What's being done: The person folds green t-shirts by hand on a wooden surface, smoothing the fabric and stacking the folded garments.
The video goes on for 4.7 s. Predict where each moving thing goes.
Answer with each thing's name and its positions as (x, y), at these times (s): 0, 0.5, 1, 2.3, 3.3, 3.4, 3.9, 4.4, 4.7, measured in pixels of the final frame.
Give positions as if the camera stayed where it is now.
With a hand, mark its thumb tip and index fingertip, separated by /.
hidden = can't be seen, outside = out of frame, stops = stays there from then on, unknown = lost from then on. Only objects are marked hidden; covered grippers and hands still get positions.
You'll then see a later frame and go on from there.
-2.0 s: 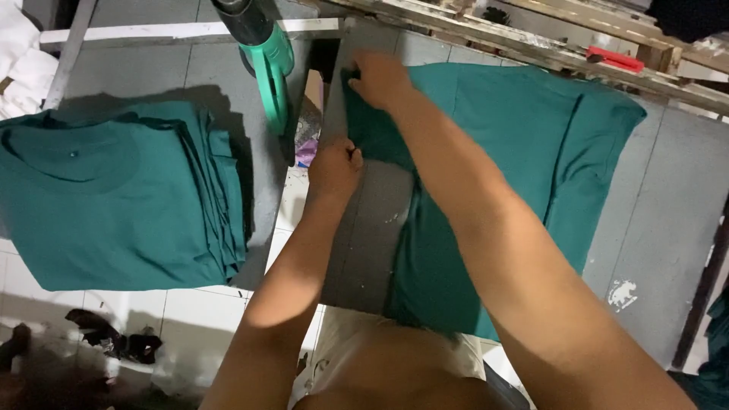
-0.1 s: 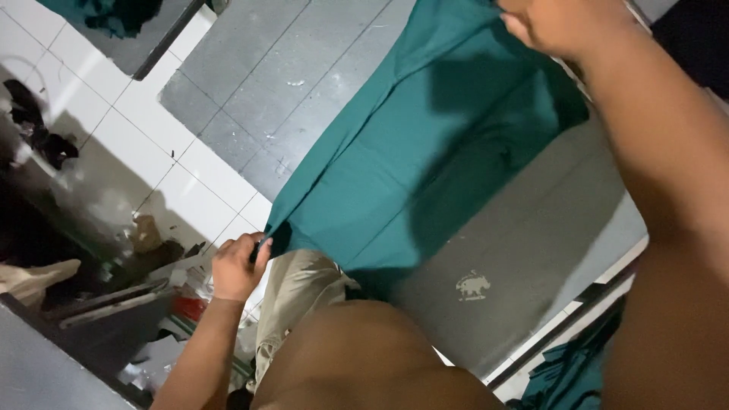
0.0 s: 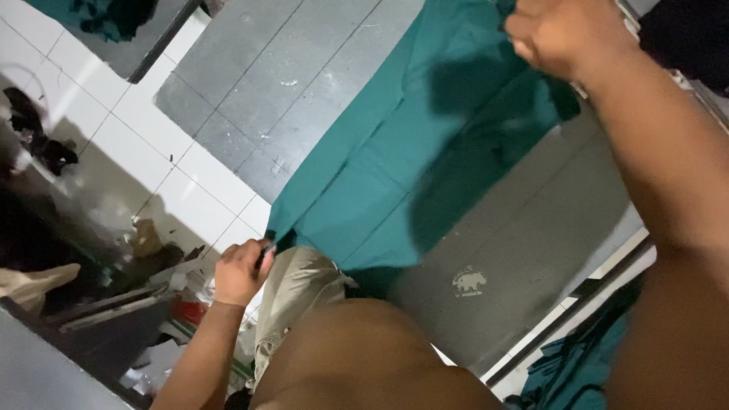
green t-shirt: (416, 142) (418, 166) (414, 160) (440, 154) (428, 158) (434, 156) (431, 161) (433, 159) (417, 160)
left hand: (274, 251)/(269, 246) (306, 279)/(305, 272) (308, 282)/(309, 270) (430, 77)/(419, 67) (436, 87)/(426, 62) (463, 92)/(473, 62) (480, 95)/(498, 54) (431, 166)/(452, 130) (344, 238)/(369, 215)
right hand: (517, 45)/(520, 35) (554, 131)/(557, 122) (554, 126)/(539, 114) (476, 20)/(488, 12) (466, 69)/(492, 38) (508, 86)/(534, 66) (479, 127)/(512, 107) (413, 174)/(452, 160) (373, 223)/(406, 205)

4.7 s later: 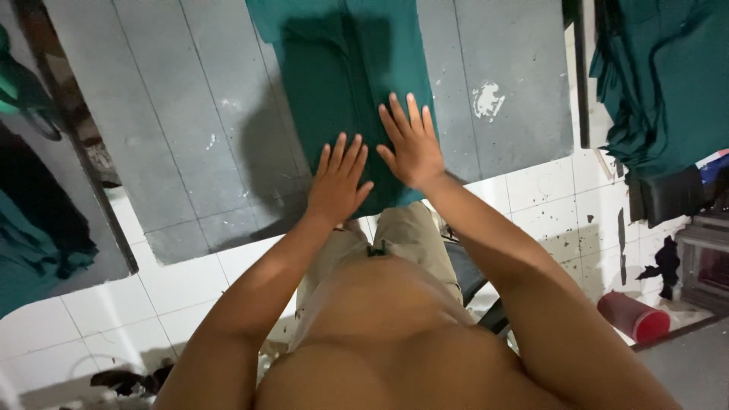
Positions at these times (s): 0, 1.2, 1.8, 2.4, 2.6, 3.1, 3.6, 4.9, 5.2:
green t-shirt: (347, 68) (359, 75) (362, 82) (374, 123) (376, 132) (373, 151) (363, 85) (353, 49) (348, 54)
left hand: (374, 182)/(368, 145) (376, 240)/(384, 214) (356, 226)/(344, 210) (352, 261)/(354, 265) (350, 265)/(352, 272) (340, 269)/(340, 266) (313, 180)/(320, 177) (313, 125)/(310, 118) (344, 118)/(328, 113)
right hand: (378, 148)/(381, 107) (421, 221)/(406, 197) (430, 210)/(428, 183) (447, 228)/(441, 228) (451, 232)/(444, 232) (465, 250)/(454, 241) (460, 155)/(457, 159) (424, 104)/(424, 94) (409, 104)/(409, 96)

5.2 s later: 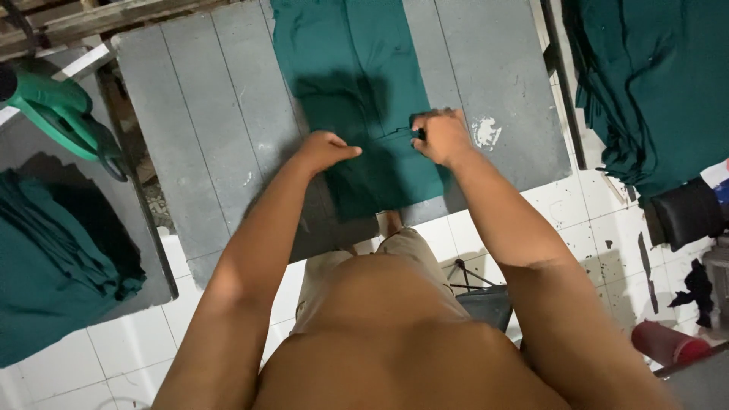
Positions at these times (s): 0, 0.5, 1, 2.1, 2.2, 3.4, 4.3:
green t-shirt: (362, 100) (368, 92) (364, 93) (377, 99) (380, 96) (364, 93) (345, 40)
left hand: (361, 152)/(346, 149) (366, 166)/(359, 149) (337, 148)/(324, 139) (356, 206)/(344, 187) (388, 205)/(377, 176) (346, 210)/(345, 203) (309, 115)/(299, 117)
right hand: (416, 138)/(415, 131) (409, 146)/(397, 135) (407, 136)/(397, 121) (410, 176)/(400, 141) (420, 190)/(409, 158) (444, 187)/(438, 178) (413, 70)/(412, 54)

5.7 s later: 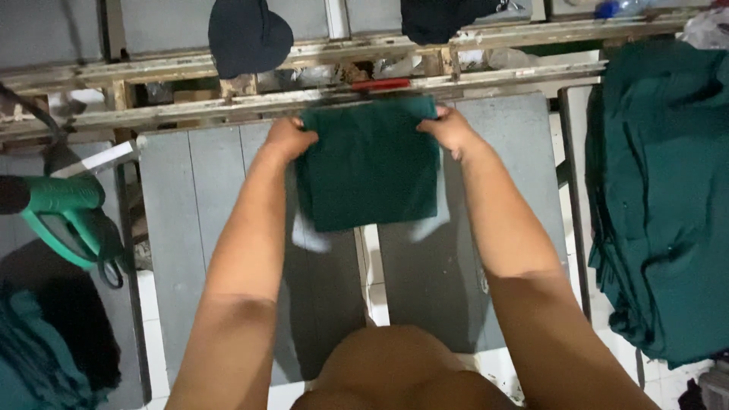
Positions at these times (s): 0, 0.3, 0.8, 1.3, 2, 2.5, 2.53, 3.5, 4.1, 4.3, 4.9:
green t-shirt: (369, 163) (378, 169) (384, 251) (384, 245) (384, 256) (384, 255) (384, 256) (392, 247) (478, 234) (459, 225) (456, 223)
left hand: (321, 139)/(307, 145) (295, 160)/(296, 151) (318, 290)/(325, 289) (325, 238)/(315, 228) (330, 275)/(321, 283) (342, 296)/(330, 283) (341, 296)/(327, 283) (346, 266)/(322, 261) (437, 171)/(417, 154) (411, 184)/(398, 174) (430, 317)/(420, 305)
right hand: (417, 125)/(417, 119) (457, 161)/(456, 148) (452, 295)/(442, 289) (441, 254)/(448, 251) (440, 273)/(445, 277) (434, 284)/(438, 273) (433, 284)/(437, 273) (424, 250)/(438, 241) (463, 301)/(454, 299) (442, 340)/(432, 330) (461, 176)/(466, 150)

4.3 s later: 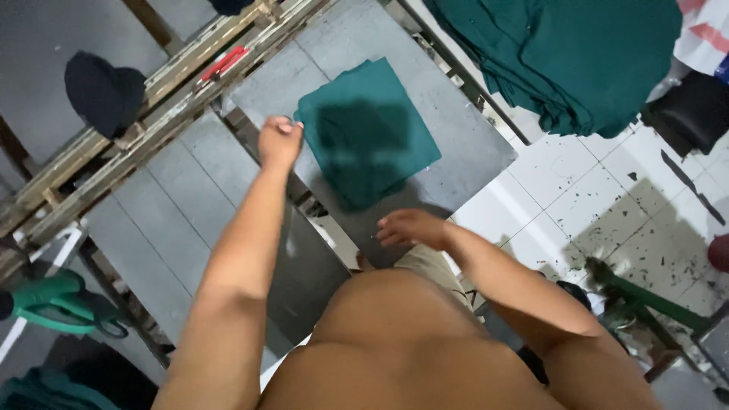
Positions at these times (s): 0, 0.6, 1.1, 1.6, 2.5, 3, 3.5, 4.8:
green t-shirt: (367, 133) (363, 134) (362, 136) (366, 131) (364, 135) (374, 126) (363, 150) outside
left hand: (301, 125)/(288, 124) (369, 214)/(367, 213) (370, 187)/(376, 198) (380, 169)/(382, 189) (358, 174)/(359, 185) (373, 157)/(369, 169) (343, 180)/(337, 200) outside
right hand: (380, 222)/(380, 224) (336, 92)/(329, 70) (332, 100)/(327, 82) (337, 92)/(331, 71) (339, 93)/(330, 84) (352, 100)/(351, 89) (356, 120)/(356, 114) outside/(68, 389)

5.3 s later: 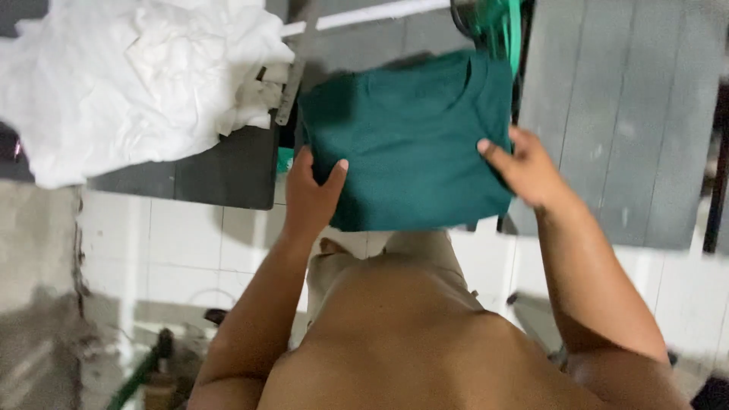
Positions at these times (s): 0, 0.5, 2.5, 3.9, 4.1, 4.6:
green t-shirt: (408, 142) (385, 142) hidden (423, 128) (424, 137) (417, 143)
left hand: (341, 162)/(330, 154) (276, 175)/(279, 165) (159, 195)/(168, 181) (437, 169)/(410, 142) (396, 191)/(359, 178) (379, 234)/(367, 232)
right hand: (469, 141)/(469, 138) (375, 144)/(416, 105) unknown

